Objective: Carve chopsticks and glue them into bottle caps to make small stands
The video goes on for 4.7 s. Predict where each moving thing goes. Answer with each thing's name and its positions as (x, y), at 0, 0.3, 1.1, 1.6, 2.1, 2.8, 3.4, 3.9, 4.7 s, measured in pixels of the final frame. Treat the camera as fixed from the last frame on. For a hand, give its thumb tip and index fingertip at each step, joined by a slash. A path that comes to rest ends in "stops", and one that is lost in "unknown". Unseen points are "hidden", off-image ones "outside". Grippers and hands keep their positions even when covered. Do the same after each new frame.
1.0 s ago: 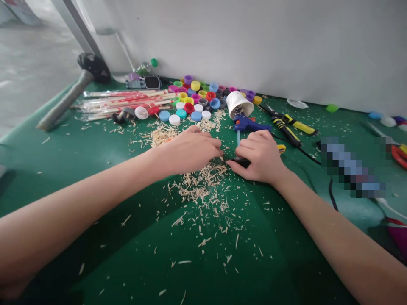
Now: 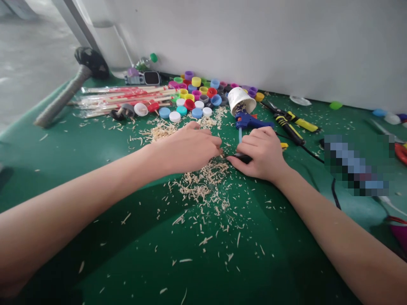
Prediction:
yellow utility knife: (253, 154) (253, 154) (253, 154) (254, 155) (255, 154) (257, 151) (261, 149) (300, 152) (300, 152)
left hand: (210, 153)/(215, 158) (210, 153)/(214, 159) (211, 153)/(221, 156) (213, 151)/(222, 152) (215, 151)/(223, 153) (215, 152)/(219, 156) (208, 165)/(210, 169) (189, 176)/(165, 185) (183, 152)/(178, 149)
right hand: (230, 158)/(242, 159) (230, 158)/(242, 158) (229, 157)/(242, 158) (231, 157)/(243, 158) (232, 156)/(245, 156) (236, 151)/(249, 152) (233, 150)/(245, 151) (233, 167)/(234, 158) (225, 162)/(220, 165)

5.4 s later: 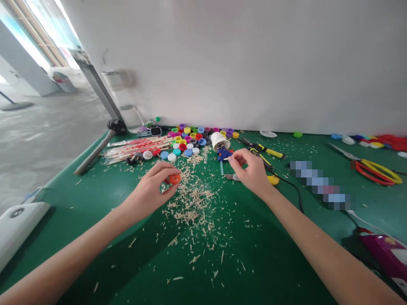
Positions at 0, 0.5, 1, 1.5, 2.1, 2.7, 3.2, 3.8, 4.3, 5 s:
orange bottle cap: (174, 179) (193, 170) (190, 175) (192, 171) (191, 182) (192, 193) (195, 192) (200, 174) (204, 180) (195, 172)
short carved chopstick piece: (228, 158) (208, 172) (200, 178) (200, 175) (196, 188) (190, 194) (190, 190) (193, 175) (195, 182) (194, 173)
left hand: (176, 182)/(180, 175) (194, 177)/(200, 151) (193, 182)/(200, 161) (199, 182)/(197, 159) (184, 182)/(202, 180) (196, 194)/(209, 188) (197, 190)/(212, 185) (199, 179)/(208, 169) (210, 191)/(209, 174) (197, 179)/(196, 163)
right hand: (230, 160)/(231, 163) (212, 176)/(212, 175) (205, 182)/(205, 183) (204, 179)/(205, 190) (202, 188)/(197, 203) (194, 197)/(187, 202) (197, 192)/(194, 210) (205, 185)/(202, 189) (214, 186)/(211, 194) (232, 163)/(228, 153)

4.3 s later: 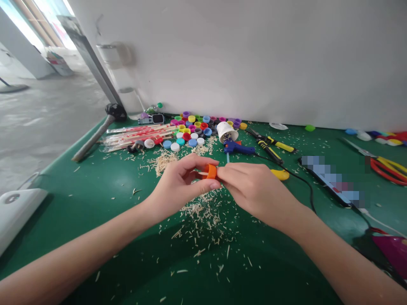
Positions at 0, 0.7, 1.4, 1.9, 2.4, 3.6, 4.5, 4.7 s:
orange bottle cap: (212, 172) (201, 163) (213, 149) (220, 138) (216, 138) (193, 175) (196, 179) (196, 181)
short carved chopstick piece: (203, 174) (201, 164) (213, 149) hidden hidden (193, 175) hidden hidden
blue hot glue gun: (236, 147) (232, 145) (234, 147) (235, 146) (246, 153) (228, 213) (225, 207) (224, 209)
left hand: (221, 185)/(219, 166) (203, 171)/(203, 154) (217, 155)/(215, 148) (219, 143)/(222, 139) (215, 142)/(219, 137) (194, 182)/(195, 172) (194, 187)/(201, 176) (193, 187)/(201, 175)
right hand: (224, 179)/(220, 188) (239, 155)/(235, 144) (239, 150)/(236, 143) (243, 147)/(237, 142) (255, 155)/(247, 146) (227, 213)/(222, 200) (228, 211)/(228, 203) (229, 211)/(230, 204)

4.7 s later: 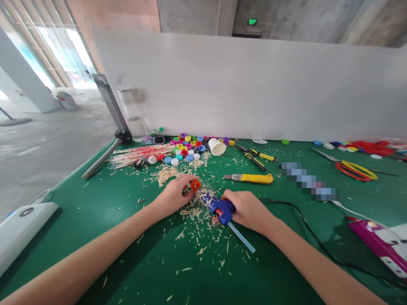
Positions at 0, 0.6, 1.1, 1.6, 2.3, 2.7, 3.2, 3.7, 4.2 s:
right hand: (226, 209)/(225, 204) (232, 209)/(230, 207) (228, 209)/(216, 196) (226, 209)/(221, 201) (228, 208)/(218, 197) (228, 208)/(214, 189) (226, 206)/(219, 177) (223, 210)/(216, 183) (225, 207)/(216, 183)

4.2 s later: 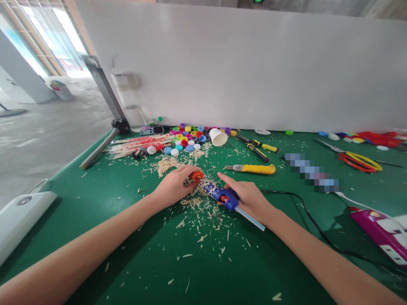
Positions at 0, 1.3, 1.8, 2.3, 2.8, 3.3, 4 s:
orange bottle cap: (198, 175) (198, 176) (187, 165) (187, 165) (193, 170) (197, 177) (195, 169)
short carved chopstick piece: hidden hidden (188, 165) (187, 165) (193, 170) (197, 177) (196, 169)
blue hot glue gun: (225, 197) (225, 197) (233, 187) (251, 169) (238, 158) (216, 159) (236, 174)
left hand: (196, 182)/(201, 170) (194, 182)/(201, 172) (188, 171)/(188, 163) (189, 171)/(188, 163) (193, 176)/(193, 166) (196, 184)/(199, 173) (195, 176)/(195, 168)
right hand: (226, 198)/(217, 174) (227, 197)/(216, 178) (231, 189)/(228, 167) (259, 171)/(248, 160) (235, 164)/(235, 160) (212, 167)/(216, 165) (225, 181)/(227, 172)

